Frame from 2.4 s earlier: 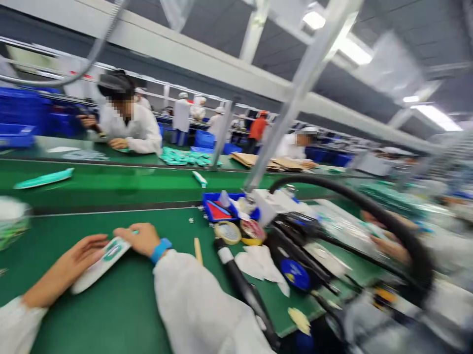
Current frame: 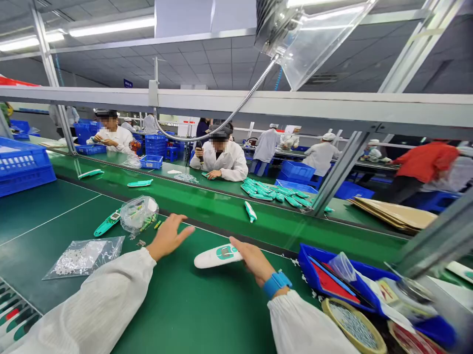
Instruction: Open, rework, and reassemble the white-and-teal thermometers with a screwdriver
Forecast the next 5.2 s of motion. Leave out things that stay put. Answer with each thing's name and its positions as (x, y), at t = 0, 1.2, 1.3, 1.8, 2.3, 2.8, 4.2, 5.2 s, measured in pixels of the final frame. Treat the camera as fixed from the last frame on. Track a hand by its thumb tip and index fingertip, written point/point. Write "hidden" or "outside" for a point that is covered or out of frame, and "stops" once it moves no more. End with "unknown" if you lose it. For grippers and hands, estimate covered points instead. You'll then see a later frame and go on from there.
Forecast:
teal thermometer body: (220, 257) (253, 321) (250, 322) (248, 317) (249, 321) (250, 325) (245, 308) (240, 301)
black electric screwdriver: hidden hidden outside (381, 346) (368, 344) outside outside outside
left hand: (193, 234)/(189, 222) (246, 287)/(272, 321) (243, 286)/(269, 320) (241, 284)/(265, 320) (249, 292)/(265, 325) (251, 298)/(268, 333) (268, 322)/(261, 313) (241, 278)/(254, 302)

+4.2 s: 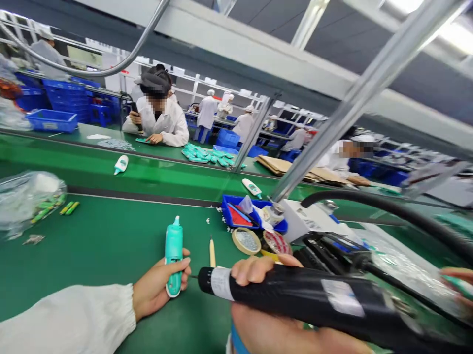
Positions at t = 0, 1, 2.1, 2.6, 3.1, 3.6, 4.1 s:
black electric screwdriver: (310, 298) (251, 284) (264, 286) (257, 280) (251, 274) (246, 269) (248, 274)
left hand: (191, 260)/(188, 254) (170, 234)/(182, 248) (184, 247)/(189, 251) (191, 266)/(190, 255) (192, 274)/(189, 259) (192, 277)/(190, 264) (191, 278)/(190, 264)
right hand: outside/(284, 260) (276, 305)/(240, 254) (278, 275)/(267, 258) unknown

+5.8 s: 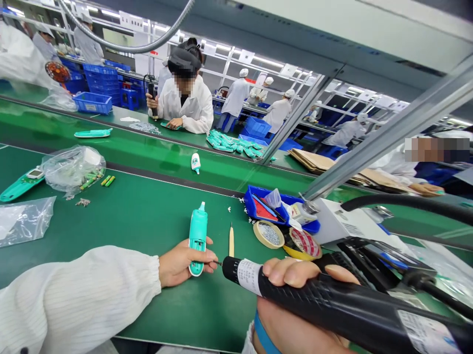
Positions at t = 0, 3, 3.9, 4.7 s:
teal thermometer body: (198, 240) (203, 214) (181, 202) (197, 232)
white thermometer front cover: hidden hidden (207, 214) (193, 208)
black electric screwdriver: (340, 305) (268, 269) stops
left hand: (217, 256)/(210, 242) (207, 235)/(207, 224) (190, 216)/(188, 201) (196, 206)/(197, 188)
right hand: outside/(327, 267) (227, 190)/(216, 191) (225, 202)/(221, 209) (185, 234)/(186, 241)

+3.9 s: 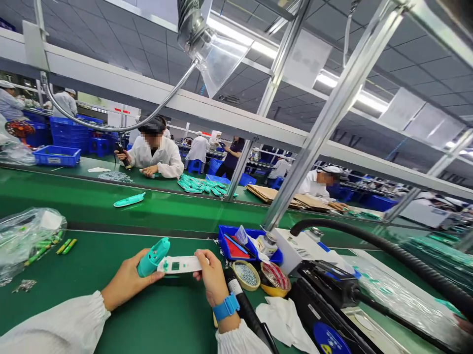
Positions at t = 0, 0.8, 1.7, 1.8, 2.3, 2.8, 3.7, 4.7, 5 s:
teal thermometer body: (153, 258) (171, 292) (153, 326) (153, 330) (150, 335) (150, 334) (151, 336) stops
white thermometer front cover: (181, 265) (167, 261) (162, 259) stops
wooden-handled pick tool: (211, 296) (211, 296) (211, 296) (211, 297) (216, 338) outside (223, 321) (216, 329) (227, 330)
left hand: (163, 272)/(161, 254) (169, 258)/(169, 238) (176, 301)/(173, 304) (176, 307)/(173, 309) (174, 316)/(172, 315) (171, 315)/(171, 315) (171, 326)/(171, 322) stops
right hand: (196, 249)/(194, 257) (159, 297)/(160, 307) (206, 291)/(209, 282) (208, 296)/(209, 284) (222, 324)/(210, 313) (213, 345)/(205, 336) (194, 315)/(188, 313) (186, 321)/(180, 320) (194, 320)/(188, 317)

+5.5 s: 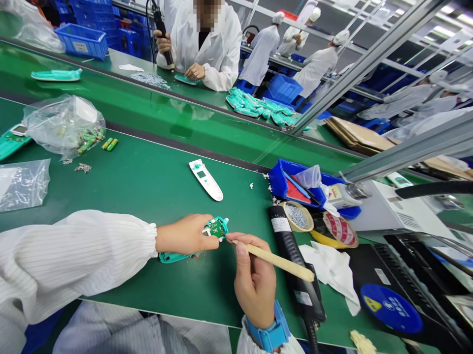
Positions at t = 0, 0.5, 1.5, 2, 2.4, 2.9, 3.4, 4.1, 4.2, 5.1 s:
wooden-handled pick tool: (273, 260) (269, 261) (279, 246) (270, 242) (270, 241) (268, 242) (267, 242) (264, 241) (264, 242) (289, 256)
left hand: (217, 241)/(213, 236) (217, 242)/(212, 237) (220, 226)/(215, 238) (219, 228)/(209, 240) (219, 226)/(209, 239) (219, 227)/(208, 239) (220, 227)/(207, 239) (218, 228)/(208, 240) stops
right hand: (240, 246)/(233, 239) (237, 247)/(229, 241) (243, 232)/(236, 228) (234, 230)/(228, 228) (235, 230)/(229, 227) (235, 230)/(227, 226) (233, 230)/(225, 227) (232, 230)/(223, 230) (232, 231)/(223, 231) (250, 239)/(242, 235)

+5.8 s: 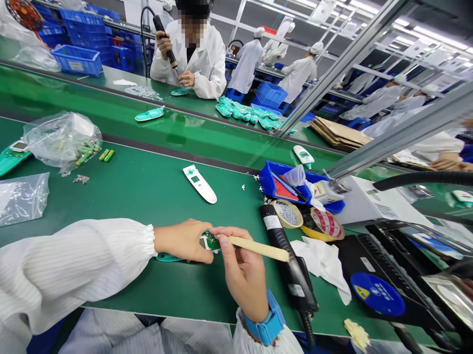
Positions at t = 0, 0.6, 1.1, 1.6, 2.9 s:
wooden-handled pick tool: (255, 247) (250, 242) (260, 247) (271, 262) (257, 259)
left hand: (210, 259)/(217, 246) (211, 256)/(209, 241) stops
right hand: (222, 237)/(216, 234) (219, 236)/(213, 234) (231, 239)/(224, 237) (239, 250)/(232, 247) (226, 253)/(218, 251)

